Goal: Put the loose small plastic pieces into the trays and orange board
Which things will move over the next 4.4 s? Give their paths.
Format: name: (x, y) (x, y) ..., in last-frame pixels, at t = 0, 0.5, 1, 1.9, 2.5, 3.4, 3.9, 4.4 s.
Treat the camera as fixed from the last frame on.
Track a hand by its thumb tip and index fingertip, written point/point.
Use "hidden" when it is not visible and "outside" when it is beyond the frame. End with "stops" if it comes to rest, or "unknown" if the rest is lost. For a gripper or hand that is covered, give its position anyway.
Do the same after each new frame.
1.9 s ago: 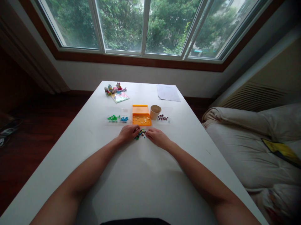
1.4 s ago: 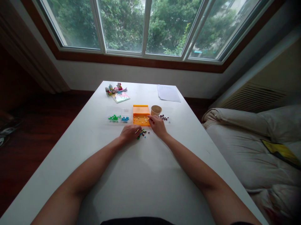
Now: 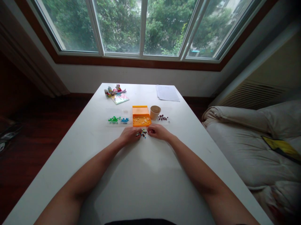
left hand: (139, 135)/(140, 134) (138, 127)/(138, 127) (138, 129)/(141, 130) (143, 135)/(144, 134) (142, 133)/(143, 132) (120, 116)/(120, 116) (127, 120)/(128, 119) (138, 128)/(138, 129)
right hand: (150, 134)/(149, 133) (151, 130)/(151, 130) (150, 130)/(150, 130) (151, 127)/(150, 128) (167, 116)/(167, 115) (162, 119)/(160, 118) (154, 124)/(152, 124) (151, 128)/(148, 128)

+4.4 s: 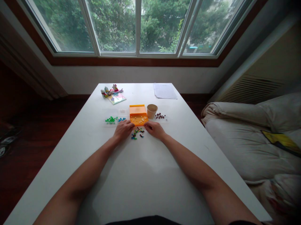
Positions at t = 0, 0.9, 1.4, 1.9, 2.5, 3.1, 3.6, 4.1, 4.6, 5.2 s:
left hand: (133, 128)/(134, 128) (129, 129)/(131, 129) (126, 123)/(127, 122) (113, 117)/(112, 116) (127, 123)/(128, 122) (131, 126)/(133, 125) (133, 128)/(134, 129) stops
right hand: (146, 127)/(144, 127) (147, 126)/(145, 126) (146, 127)/(144, 128) (146, 129)/(145, 129) (145, 131)/(144, 131) (159, 115)/(159, 115) (152, 121)/(151, 121) (144, 132)/(142, 131) (144, 132)/(141, 132) (146, 129)/(145, 128)

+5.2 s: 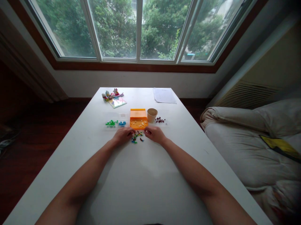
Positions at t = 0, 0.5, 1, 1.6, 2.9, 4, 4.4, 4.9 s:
left hand: (132, 133)/(135, 134) (133, 134)/(135, 134) (134, 133)/(135, 133) (132, 127)/(132, 125) (135, 146)/(138, 133) (136, 139)/(140, 137) (140, 139)/(142, 138) (140, 141)/(140, 142)
right hand: (146, 133)/(146, 132) (160, 119)/(160, 118) (154, 124)/(152, 123) (147, 128)/(145, 128) (142, 135)/(141, 133) (144, 131)/(145, 133) (149, 127)/(149, 129) (147, 131)/(147, 133)

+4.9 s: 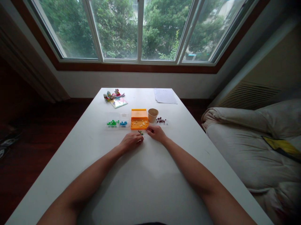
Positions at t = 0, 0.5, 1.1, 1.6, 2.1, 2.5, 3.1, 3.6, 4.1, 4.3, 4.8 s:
left hand: (141, 141)/(142, 141) (116, 121)/(117, 120) (111, 122)/(110, 121) (129, 130)/(129, 130) (133, 134)/(133, 134) (132, 133)/(132, 133) (132, 133)/(132, 134) stops
right hand: (148, 131)/(148, 133) (146, 135)/(145, 136) (149, 126)/(148, 124) (143, 136)/(139, 137) (144, 136)/(141, 136) (144, 132)/(143, 133) (144, 136)/(143, 136) (150, 125)/(148, 123) (147, 129)/(145, 128) (148, 129)/(146, 128) (145, 132)/(143, 132)

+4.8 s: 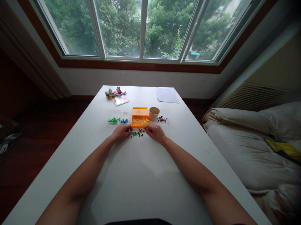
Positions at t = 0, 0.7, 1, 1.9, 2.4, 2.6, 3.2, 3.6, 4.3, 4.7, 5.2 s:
left hand: (132, 132)/(132, 132) (123, 121)/(123, 121) (114, 119)/(114, 118) (111, 120)/(112, 119) (115, 121)/(114, 120) (116, 121)/(115, 120) (117, 121)/(117, 120) (118, 120)/(117, 120) (122, 118)/(122, 118) (125, 120)/(124, 118) (125, 123)/(124, 121)
right hand: (146, 130)/(144, 130) (145, 135)/(143, 136) (145, 137)/(143, 137) (150, 126)/(149, 125) (151, 126)/(150, 125) (151, 126)/(150, 125) (151, 126)/(150, 126) (151, 126)/(149, 126) (149, 127)/(148, 127) stops

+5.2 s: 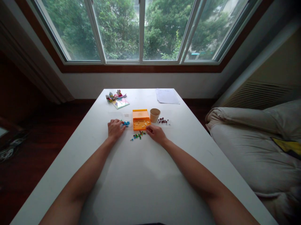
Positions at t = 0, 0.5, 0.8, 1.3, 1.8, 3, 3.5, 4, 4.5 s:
left hand: (125, 126)/(124, 124) (119, 122)/(120, 121) (113, 122)/(113, 121) (113, 123)/(114, 122) (113, 123)/(114, 123) (127, 121)/(128, 121) (137, 130)/(138, 129) (135, 130)/(137, 128) (139, 132)/(141, 133)
right hand: (147, 131)/(146, 130) (147, 131)/(146, 130) (148, 131)/(147, 130) (148, 131)/(147, 130) (148, 131)/(147, 130) (150, 127)/(149, 126) (159, 122)/(157, 121) (165, 119)/(164, 118) (155, 125)/(153, 124)

